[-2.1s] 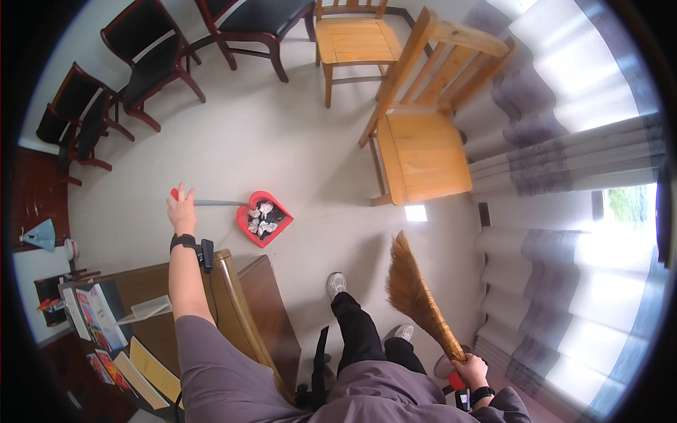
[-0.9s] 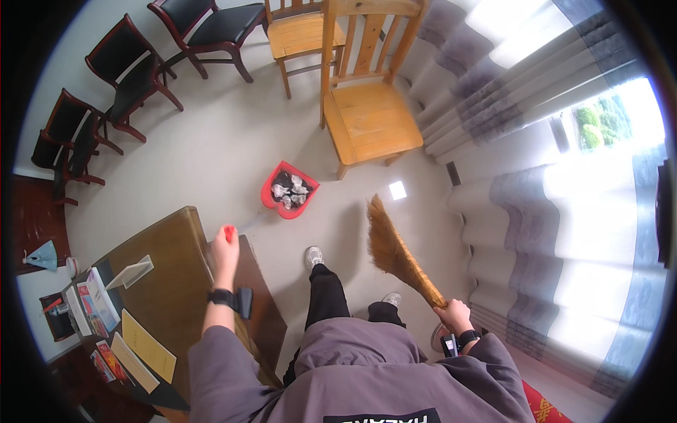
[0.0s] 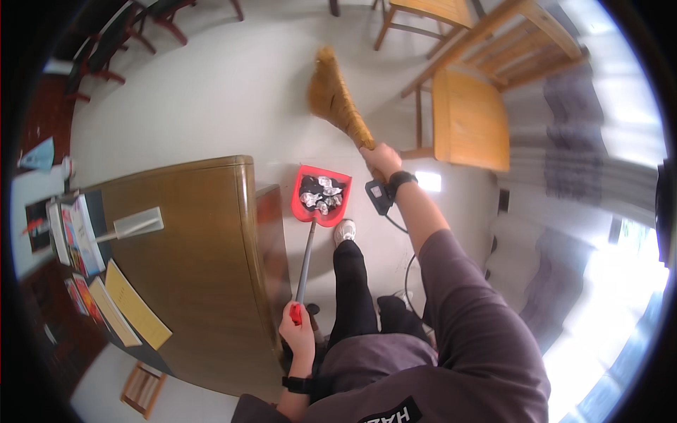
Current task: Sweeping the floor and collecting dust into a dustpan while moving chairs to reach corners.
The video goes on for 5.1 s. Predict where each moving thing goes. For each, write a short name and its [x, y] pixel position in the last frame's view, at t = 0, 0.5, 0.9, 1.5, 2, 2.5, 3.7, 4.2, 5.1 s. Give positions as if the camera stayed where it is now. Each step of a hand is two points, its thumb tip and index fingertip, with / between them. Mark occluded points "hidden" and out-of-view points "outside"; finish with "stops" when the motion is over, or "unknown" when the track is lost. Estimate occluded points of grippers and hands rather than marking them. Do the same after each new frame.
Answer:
red long-handled dustpan: [320, 197] [343, 222] [393, 283] [419, 319] [404, 332] [384, 327] [369, 332] [357, 327] [349, 334]
straw broom: [341, 106] [375, 165] [423, 238] [463, 304] [469, 307] [427, 302] [444, 271] [408, 269] [421, 313]
left hand: [300, 306]/[296, 303] [317, 328]/[314, 326] [348, 383]/[345, 382] [362, 366]/[357, 363] [364, 349]/[364, 344] [357, 333]/[356, 330] [328, 351]/[323, 348] stops
right hand: [362, 150]/[375, 156] [399, 213]/[402, 221] [435, 283]/[437, 285] [466, 343]/[464, 344] [454, 344]/[458, 341] [403, 347]/[413, 341] [442, 314]/[449, 308] [407, 322]/[418, 311] [441, 362]/[448, 348]

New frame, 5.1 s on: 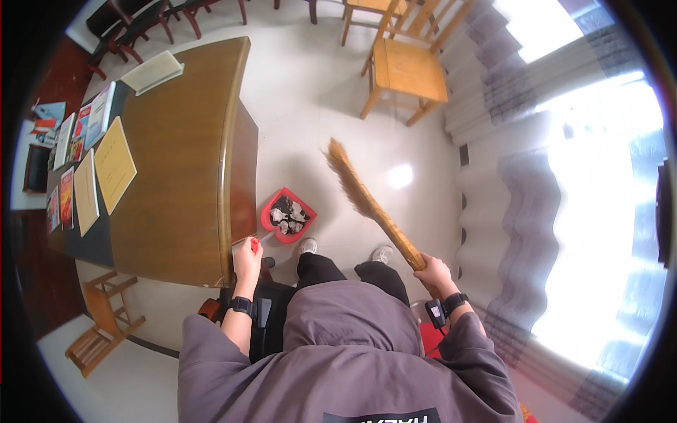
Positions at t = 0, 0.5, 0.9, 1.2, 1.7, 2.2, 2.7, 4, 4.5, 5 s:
red long-handled dustpan: [288, 216] [312, 205] [329, 234] [351, 268] [400, 310] [400, 327] [398, 322] [392, 288] [359, 253] [319, 237]
straw broom: [367, 201] [429, 195] [436, 192] [415, 195] [398, 233] [374, 271] [381, 212] [334, 199] [389, 170] [312, 154]
left hand: [260, 241]/[256, 239] [288, 291]/[281, 291] [332, 334]/[325, 335] [378, 364]/[371, 365] [447, 372]/[443, 376] [475, 372]/[474, 374] [473, 370]/[471, 373] [474, 351]/[473, 353] [431, 350]/[429, 351] [375, 344]/[373, 346]
right hand: [416, 271]/[420, 255] [482, 246]/[478, 231] [493, 220]/[489, 212] [474, 205]/[470, 197] [441, 228]/[441, 225] [406, 257]/[406, 251] [428, 183]/[426, 177] [384, 187]/[383, 187] [438, 170]/[439, 171] [347, 163]/[353, 171]

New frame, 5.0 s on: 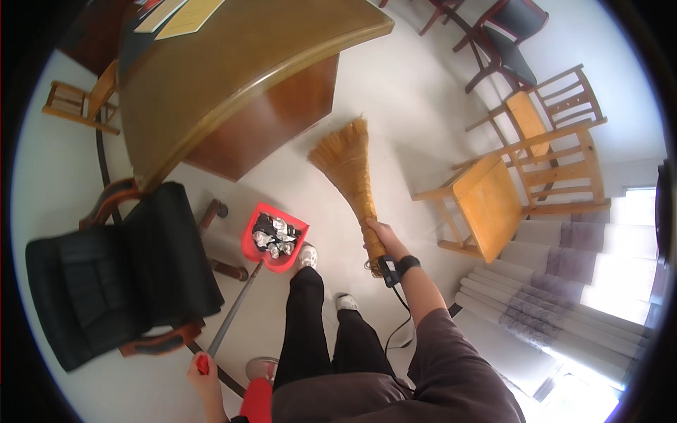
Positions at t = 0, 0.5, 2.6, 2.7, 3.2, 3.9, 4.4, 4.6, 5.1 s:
red long-handled dustpan: [274, 238] [285, 223] [268, 266] [265, 266] [257, 268] [237, 259] [231, 260] [227, 258] [218, 256]
straw broom: [352, 177] [338, 179] [302, 283] [285, 289] [333, 278] [264, 279] [314, 270] [316, 261] [256, 272]
left hand: [206, 354]/[204, 354] [177, 304]/[176, 302] [214, 245]/[217, 237] [216, 244]/[217, 236] [189, 249]/[189, 242] [184, 250]/[185, 243] [163, 257]/[162, 250] [166, 258]/[165, 251] [170, 256]/[169, 249]
right hand: [368, 216]/[365, 228] [348, 237]/[347, 245] [288, 364]/[301, 361] [281, 373]/[294, 368] [322, 366]/[337, 356] [262, 367]/[279, 358] [308, 359]/[322, 351] [310, 339]/[326, 328] [262, 346]/[279, 336]

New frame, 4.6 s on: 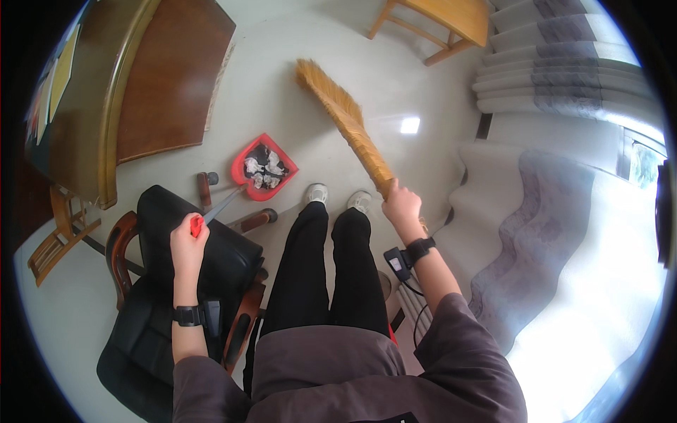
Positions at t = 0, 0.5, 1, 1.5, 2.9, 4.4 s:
red long-handled dustpan: [263, 168] [252, 174] [242, 181] [237, 162] outside hidden
straw broom: [346, 122] [296, 174] [333, 156] [395, 140] outside hidden
left hand: [202, 221]/[197, 216] [205, 217]/[200, 212] [208, 229]/[203, 224] [189, 218]/[182, 212] outside outside
right hand: [390, 200]/[396, 179] [351, 241]/[359, 221] [410, 251]/[419, 229] [450, 254]/[462, 237] outside unknown

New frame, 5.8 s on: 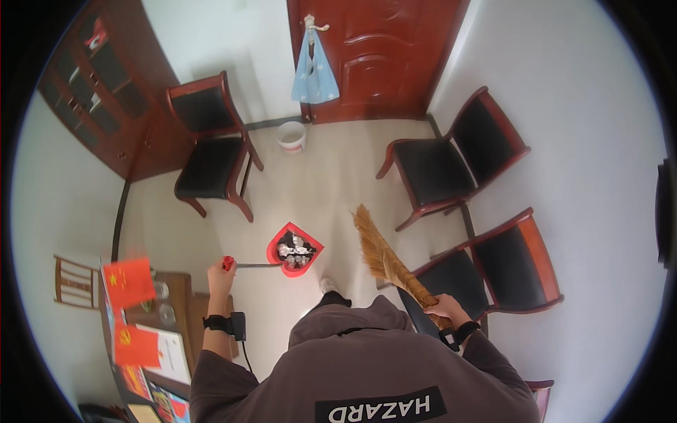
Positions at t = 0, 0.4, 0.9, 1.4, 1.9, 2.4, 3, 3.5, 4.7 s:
red long-handled dustpan: [294, 251] [299, 158] [282, 79] [258, 69] [221, 82] [189, 106] [186, 115] [188, 119] [165, 89]
straw broom: [389, 262] [384, 205] [347, 128] [323, 101] [289, 100] [241, 94] [217, 91] [217, 97] [199, 100]
left hand: [233, 261]/[231, 261] [242, 161]/[239, 162] [241, 77]/[237, 79] [222, 59]/[217, 59] [194, 77]/[194, 77] [165, 103]/[166, 101] [161, 121]/[163, 119] [160, 125]/[161, 121] [150, 104]/[150, 106]
right hand: [426, 310]/[431, 302] [414, 256]/[421, 254] [394, 154]/[399, 154] [374, 109]/[375, 107] [327, 108]/[334, 107] [271, 95]/[278, 88] [242, 84]/[245, 78] [240, 92]/[245, 86] [199, 85]/[201, 85]

